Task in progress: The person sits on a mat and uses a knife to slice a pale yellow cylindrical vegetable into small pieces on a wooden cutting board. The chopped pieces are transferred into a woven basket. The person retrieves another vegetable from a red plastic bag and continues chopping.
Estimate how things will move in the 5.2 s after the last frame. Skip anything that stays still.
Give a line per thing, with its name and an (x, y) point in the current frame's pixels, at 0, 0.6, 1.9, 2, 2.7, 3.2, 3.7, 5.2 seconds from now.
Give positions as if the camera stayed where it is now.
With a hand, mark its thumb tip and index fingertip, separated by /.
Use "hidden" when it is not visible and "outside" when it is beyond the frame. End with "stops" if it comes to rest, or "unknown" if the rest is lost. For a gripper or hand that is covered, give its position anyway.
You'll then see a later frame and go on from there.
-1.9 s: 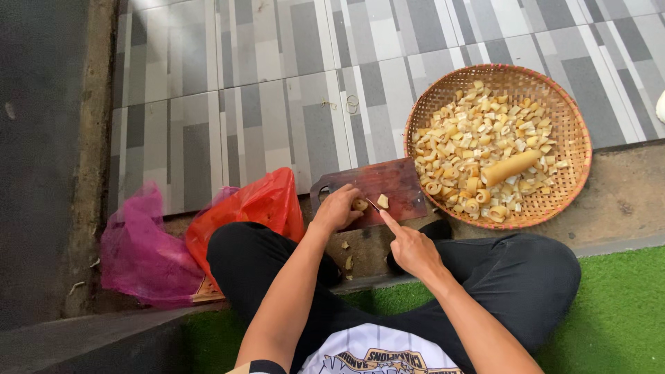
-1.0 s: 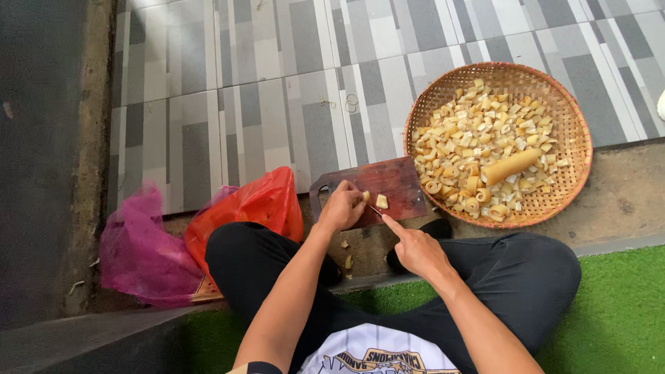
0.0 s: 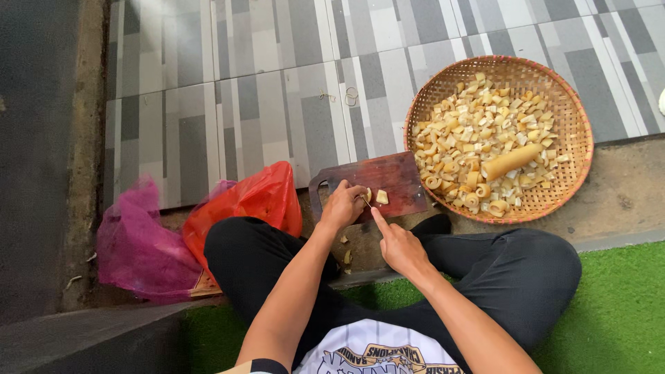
small kitchen knife: (370, 206) (369, 203) (375, 208) (374, 209) (368, 210) (364, 205) (421, 188) (549, 128)
handful of chopped yellow vegetable pieces: (381, 196) (381, 196) (381, 196) (381, 196) (381, 196) (381, 196) (384, 193) (457, 166)
left hand: (363, 199)/(366, 191) (363, 199)/(366, 192) (362, 202)/(365, 201) (363, 202)/(367, 198) (352, 208)/(368, 195) (355, 206)/(366, 194) (381, 218)/(373, 177) (453, 170)/(446, 164)
right hand: (385, 241)/(376, 207) (380, 236)/(371, 204) (396, 244)/(382, 211) (396, 244)/(382, 211) (389, 238)/(371, 211) (383, 233)/(369, 206) (429, 209)/(429, 187) (542, 152)/(538, 141)

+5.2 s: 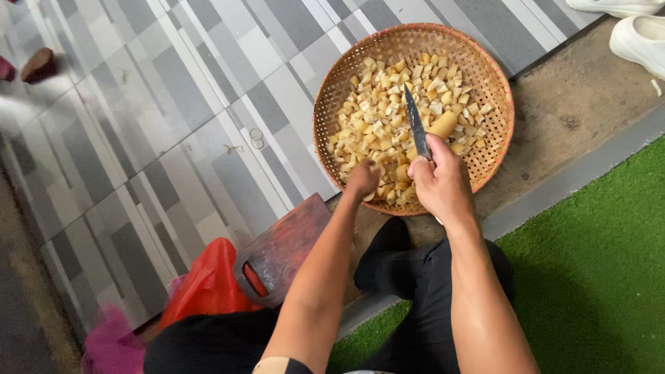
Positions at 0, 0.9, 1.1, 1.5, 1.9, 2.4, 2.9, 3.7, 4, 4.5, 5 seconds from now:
small kitchen knife: (417, 127) (396, 132) (340, 182) (308, 243) (308, 244) (305, 245) (307, 250) (303, 250) (301, 249) (305, 255) (307, 251)
pale yellow vegetable ring: hidden (353, 209) (311, 241) (303, 234) (301, 237) (301, 236) (298, 244) (297, 243) (294, 245) stops
left hand: (380, 168)/(373, 161) (356, 212)/(347, 197) (309, 244)/(309, 237) (302, 249)/(301, 226) (298, 252)/(301, 227) (298, 253)/(301, 228) (299, 251)/(298, 245) (299, 255)/(298, 241) (297, 254)/(293, 239) (296, 250)/(290, 242) (298, 251)/(297, 244)
right hand: (418, 157)/(413, 143) (400, 158)/(396, 139) (357, 198)/(346, 170) (341, 269)/(316, 242) (337, 269)/(311, 244) (336, 267)/(308, 242) (343, 274)/(315, 249) (332, 278)/(308, 251) (329, 276)/(306, 248) (338, 282)/(313, 253) (338, 279)/(313, 250)

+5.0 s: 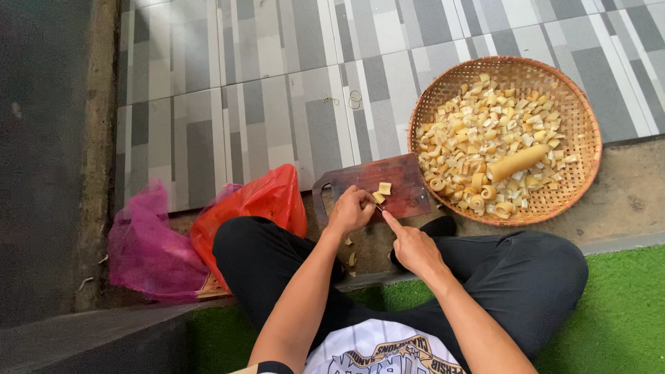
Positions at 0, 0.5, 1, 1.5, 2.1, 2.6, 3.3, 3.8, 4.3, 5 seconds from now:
small kitchen knife: (380, 208) (378, 208) (371, 210) (368, 207) (424, 192) (411, 191) (460, 172) (468, 175) (470, 174) (484, 165)
handful of chopped yellow vegetable pieces: (381, 192) (381, 192) (381, 192) (381, 192) (384, 191) (388, 184) (451, 160) hidden hidden hidden
pale yellow vegetable ring: hidden hidden hidden hidden hidden hidden hidden hidden (422, 198) (419, 181)
left hand: (371, 206)/(370, 200) (362, 205)/(367, 200) (360, 210)/(366, 201) (361, 212)/(366, 202) (391, 205)/(379, 174) (385, 189)/(375, 185) (448, 165)/(439, 153) (429, 206)/(426, 203) (427, 208)/(425, 208) (423, 193)/(425, 185)
right hand: (399, 241)/(386, 209) (400, 242)/(386, 211) (391, 241)/(376, 211) (387, 238)/(373, 210) (434, 213)/(427, 181) (423, 216)/(417, 181) (457, 196)/(472, 164) (466, 200)/(480, 172) (467, 200)/(481, 171) (477, 189)/(495, 160)

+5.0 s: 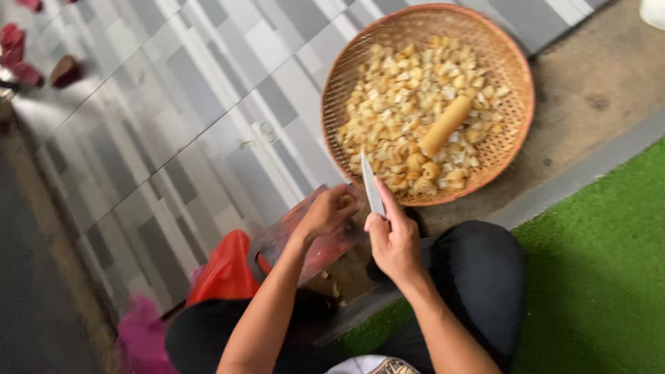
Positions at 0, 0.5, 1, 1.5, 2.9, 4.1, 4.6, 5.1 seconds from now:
small kitchen knife: (372, 188) (326, 227) (311, 235) (314, 236) (306, 241) (309, 237) (310, 232) (305, 242)
pale yellow vegetable ring: (347, 199) (305, 226) (308, 226) (310, 225) (303, 227) (301, 231) (295, 238) (296, 235)
left hand: (355, 211)/(356, 201) (313, 243)/(305, 217) (311, 240)/(304, 222) (311, 239)/(305, 221) (301, 241)/(296, 225) (304, 238)/(297, 226) (299, 248)/(297, 230) (295, 245)/(293, 231)
right hand: (376, 215)/(379, 179) (347, 248)/(326, 216) (345, 260)/(317, 236) (346, 260)/(319, 237) (340, 265)/(313, 240) (335, 260)/(315, 235) (339, 260)/(319, 230) (337, 265)/(313, 239)

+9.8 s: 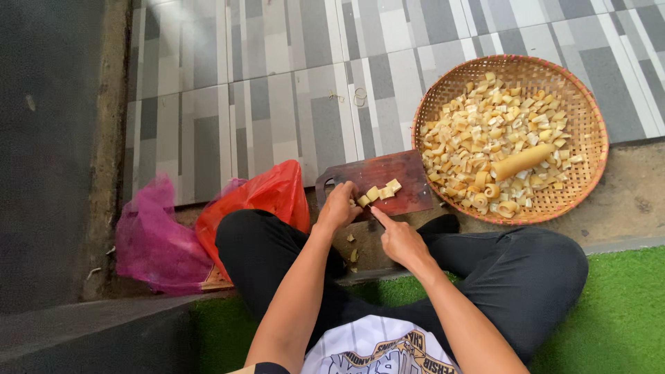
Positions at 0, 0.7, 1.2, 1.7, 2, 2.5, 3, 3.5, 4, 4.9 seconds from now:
small kitchen knife: (369, 206) (427, 189) (440, 186) (561, 151) (566, 146) (551, 150) (542, 136) (462, 142) (428, 198) (394, 203)
handful of chopped yellow vegetable pieces: (382, 191) (394, 188) (401, 181) (465, 191) hidden hidden hidden hidden hidden hidden
pale yellow vegetable ring: hidden hidden hidden hidden hidden (478, 201) (476, 176) (387, 184) (385, 203) (383, 196)
left hand: (360, 209)/(355, 192) (400, 200)/(382, 176) (408, 190)/(395, 166) (473, 199)/(466, 184) (468, 223)/(470, 204) (490, 209)/(484, 201) (482, 185)/(475, 184) (401, 201)/(393, 180) (382, 212)/(398, 192) (384, 211)/(382, 191)
right hand: (387, 234)/(375, 205) (433, 212)/(436, 196) (432, 197)/(434, 195) (556, 169)/(554, 164) (560, 168)/(557, 160) (550, 169)/(549, 163) (541, 156)/(540, 150) (471, 161)/(469, 149) (436, 214)/(436, 209) (418, 238)/(403, 206)

